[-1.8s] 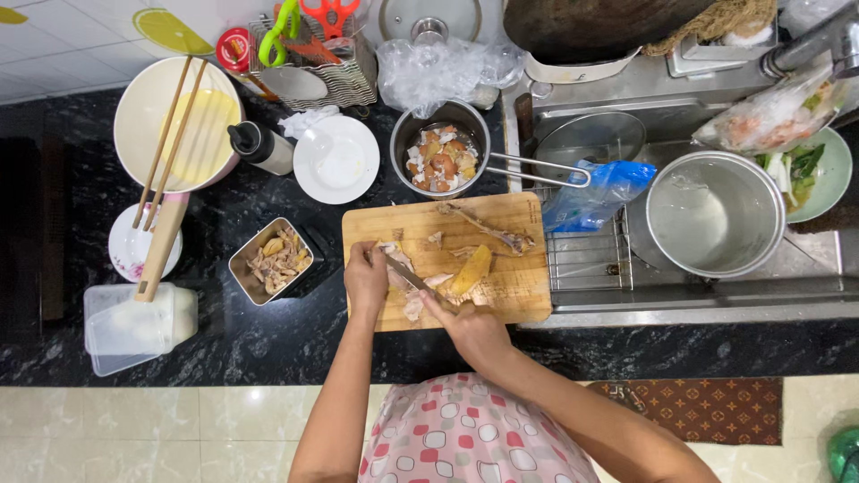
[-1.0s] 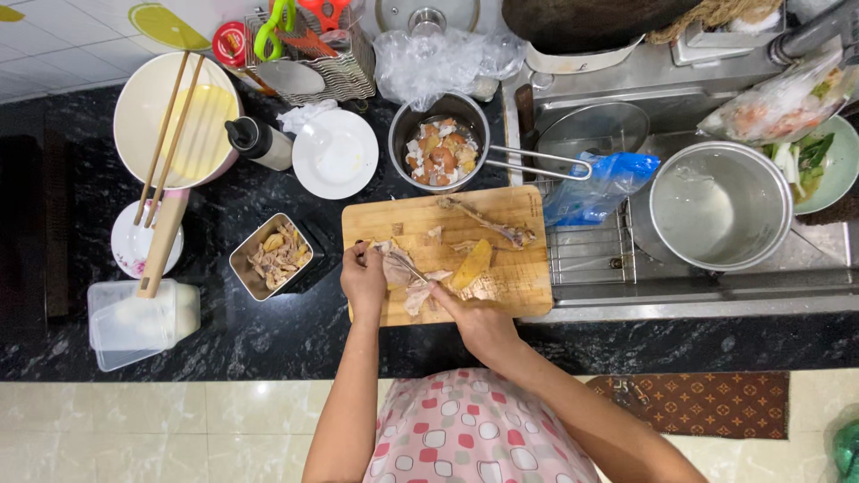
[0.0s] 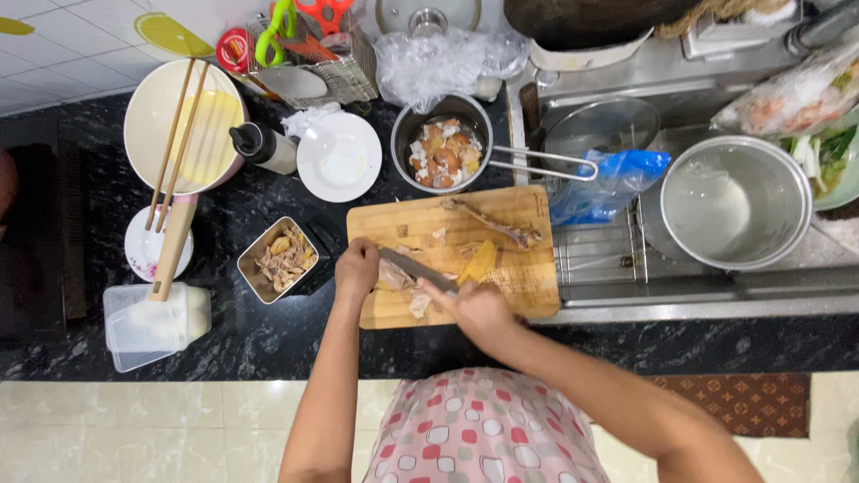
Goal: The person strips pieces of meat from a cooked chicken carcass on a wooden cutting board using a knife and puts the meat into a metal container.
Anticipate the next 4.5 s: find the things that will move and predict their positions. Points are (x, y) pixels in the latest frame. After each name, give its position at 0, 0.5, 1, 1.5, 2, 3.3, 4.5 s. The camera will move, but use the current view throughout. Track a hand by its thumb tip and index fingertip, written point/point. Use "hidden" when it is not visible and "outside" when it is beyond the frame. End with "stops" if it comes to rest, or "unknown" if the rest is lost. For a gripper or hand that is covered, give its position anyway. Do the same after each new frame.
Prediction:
kitchen knife: (432, 278) (425, 277) (430, 270) (431, 277) (427, 291) (461, 278) (463, 288)
bone-in cooked chicken piece: (391, 274) (389, 276) (392, 275) (379, 287) (380, 288) (377, 263) (377, 265)
left hand: (371, 244)/(369, 244) (369, 251)/(368, 249) (370, 256)/(371, 254) (367, 259)/(367, 257) (371, 253)/(369, 254) (379, 267)/(374, 243) (419, 263)/(416, 260)
right hand: (464, 300)/(422, 281) (454, 309)/(430, 277) (455, 306)/(436, 269) (464, 312)/(439, 274) (462, 317)/(421, 296) (484, 317)/(471, 272) (498, 328)/(481, 287)

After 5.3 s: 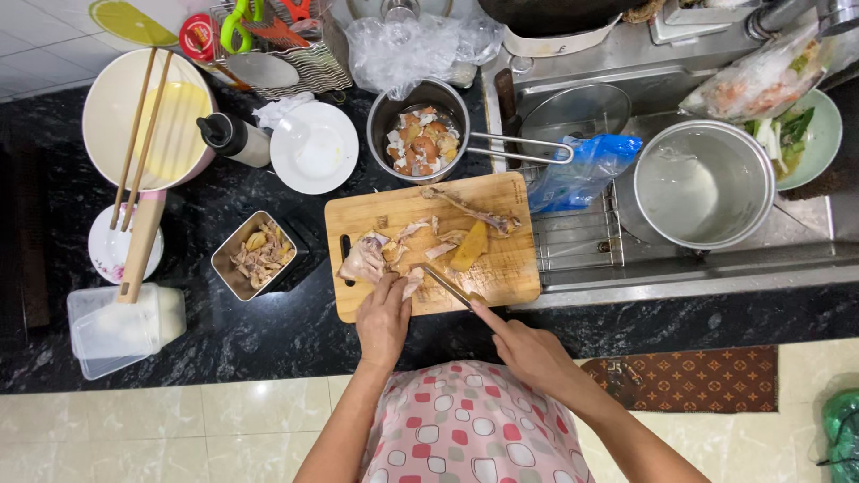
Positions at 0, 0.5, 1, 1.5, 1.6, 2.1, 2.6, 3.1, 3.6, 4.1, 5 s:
kitchen knife: (459, 294) (449, 297) (461, 303) (438, 292) (438, 296) (449, 304) (457, 296) (477, 277) (474, 285) (474, 292) (472, 305)
left hand: (408, 301)/(403, 279) (418, 289)/(414, 280) (417, 299)/(407, 282) (412, 295)/(406, 285) (410, 293)/(404, 285) (406, 287)/(401, 281) (412, 237)/(407, 223) (399, 257)/(402, 237) (411, 266)/(417, 260) (419, 279)/(424, 262) (423, 287)/(421, 281)
right hand: (496, 341)/(478, 299) (488, 337)/(463, 300) (498, 345)/(478, 304) (472, 324)/(447, 293) (477, 331)/(450, 298) (489, 340)/(463, 305) (492, 336)/(473, 291) (506, 321)/(494, 275) (507, 331)/(497, 284) (509, 337)/(495, 290) (511, 346)/(492, 304)

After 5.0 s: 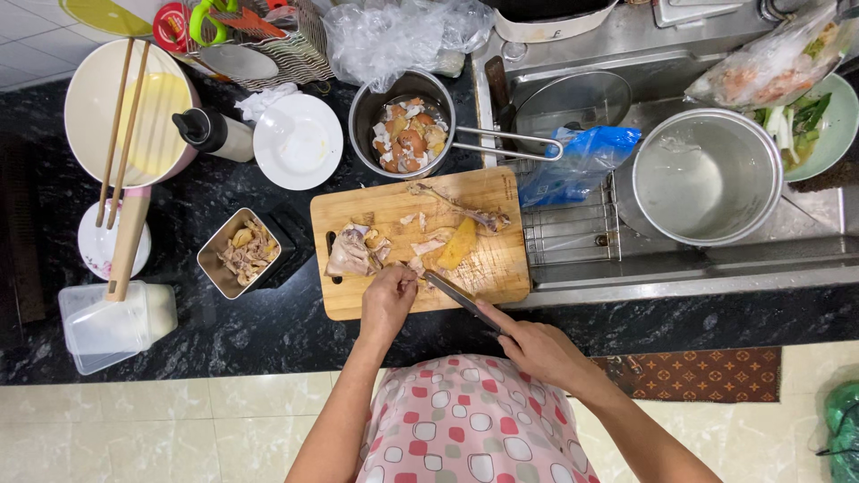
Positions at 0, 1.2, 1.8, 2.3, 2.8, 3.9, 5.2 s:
kitchen knife: (463, 301) (463, 294) (475, 286) (470, 293) (476, 289) (459, 281) (458, 283)
left hand: (413, 282)/(411, 276) (381, 283)/(379, 277) (394, 280)/(393, 268) (423, 257)/(419, 243) (423, 227)/(423, 214) (382, 253)/(381, 247) (425, 288)/(396, 252)
right hand: (503, 342)/(483, 299) (502, 336)/(481, 294) (511, 328)/(492, 284) (507, 335)/(490, 291) (510, 332)/(495, 286) (489, 319)/(476, 278) (483, 322)/(472, 279)

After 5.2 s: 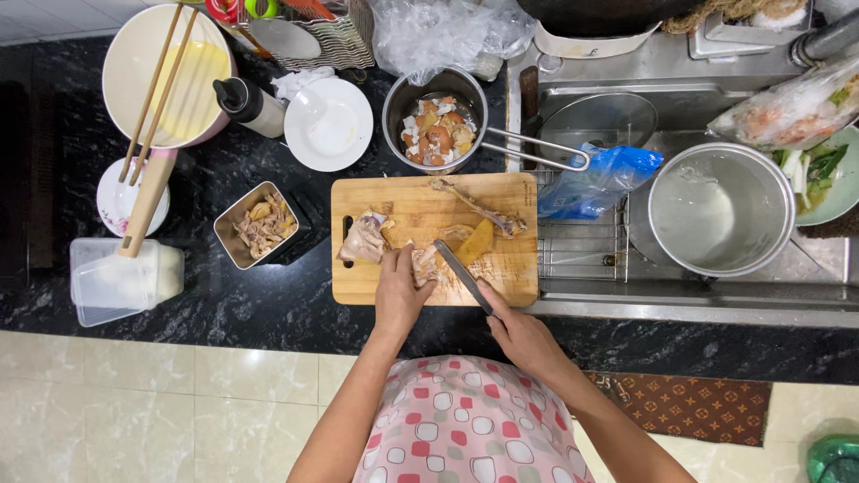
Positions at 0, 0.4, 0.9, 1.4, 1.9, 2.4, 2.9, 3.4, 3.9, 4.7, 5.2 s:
kitchen knife: (468, 280) (467, 286) (452, 303) (358, 266) (309, 229) (284, 245) (286, 259) (433, 261) (449, 265) (419, 260) (421, 260)
bone-in cooked chicken piece: (365, 237) (365, 237) (365, 237) (365, 237) (365, 237) (365, 237) (365, 237) (365, 237) (365, 237) (379, 249) (373, 260)
bunch of chicken meat shreds: (424, 264) (425, 262) (422, 260) (320, 219) (285, 218) (263, 232) stops
left hand: (434, 283)/(410, 244) (436, 284)/(413, 244) (432, 274)/(420, 245) (331, 235)/(317, 206) (282, 219)/(277, 194) (263, 224)/(261, 218) (250, 228)/(244, 228) (386, 221)/(388, 214) (374, 212)/(371, 196) (384, 268)/(376, 223) (375, 271)/(361, 237)
right hand: (489, 321)/(483, 279) (490, 329)/(485, 287) (458, 330)/(458, 290) (370, 299)/(367, 253) (338, 268)/(317, 228) (299, 280)/(295, 235) (303, 301)/(300, 254) (442, 307)/(450, 261) (459, 312)/(463, 265) (442, 300)/(432, 260) (439, 295)/(431, 255)

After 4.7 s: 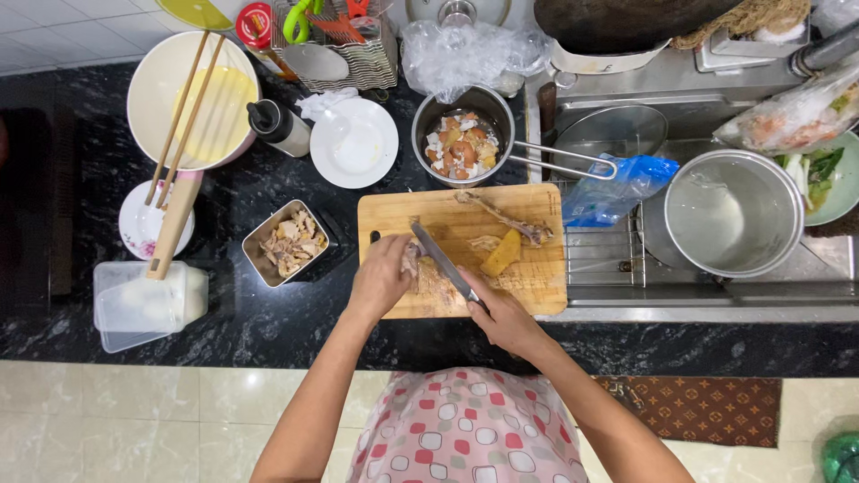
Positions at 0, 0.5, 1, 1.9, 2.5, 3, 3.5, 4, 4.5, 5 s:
kitchen knife: (448, 268) (456, 268) (462, 257) (464, 256) (461, 256) (464, 253) (457, 251) (453, 249) stops
bone-in cooked chicken piece: (409, 258) (401, 268) (433, 244) (439, 243) (431, 256) (432, 254) (419, 254) (418, 250) (425, 248) (420, 242)
left hand: (411, 276)/(404, 232) (402, 280)/(387, 245) (435, 253)/(420, 230) (437, 239)/(427, 222) (418, 227)/(418, 224) (417, 246)/(412, 234) (394, 260)/(393, 255) (380, 278)/(380, 275) (433, 268)/(409, 247) (423, 262)/(411, 255)
right hand: (472, 308)/(461, 269) (472, 303)/(466, 263) (481, 301)/(477, 261) (479, 297)/(477, 259) (478, 299)/(479, 259) (482, 300)/(480, 259) (476, 297)/(474, 259) stops

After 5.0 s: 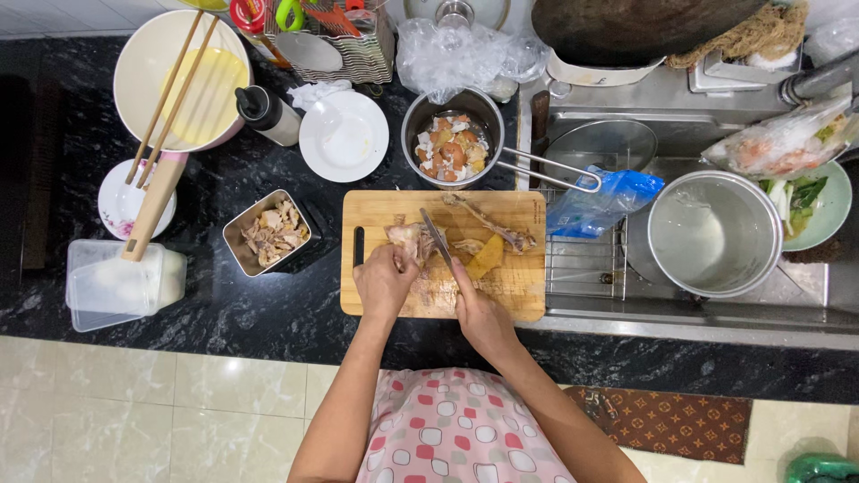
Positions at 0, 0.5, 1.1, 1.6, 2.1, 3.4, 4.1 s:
kitchen knife: (442, 248) (444, 256) (446, 260) (439, 267) (424, 258) (433, 267) (435, 277)
right hand: (461, 299)/(458, 260) (463, 304)/(460, 264) (465, 311)/(466, 269) (466, 312)/(458, 269) (453, 294)/(439, 255) (456, 303)/(442, 254) (463, 317)/(447, 271)

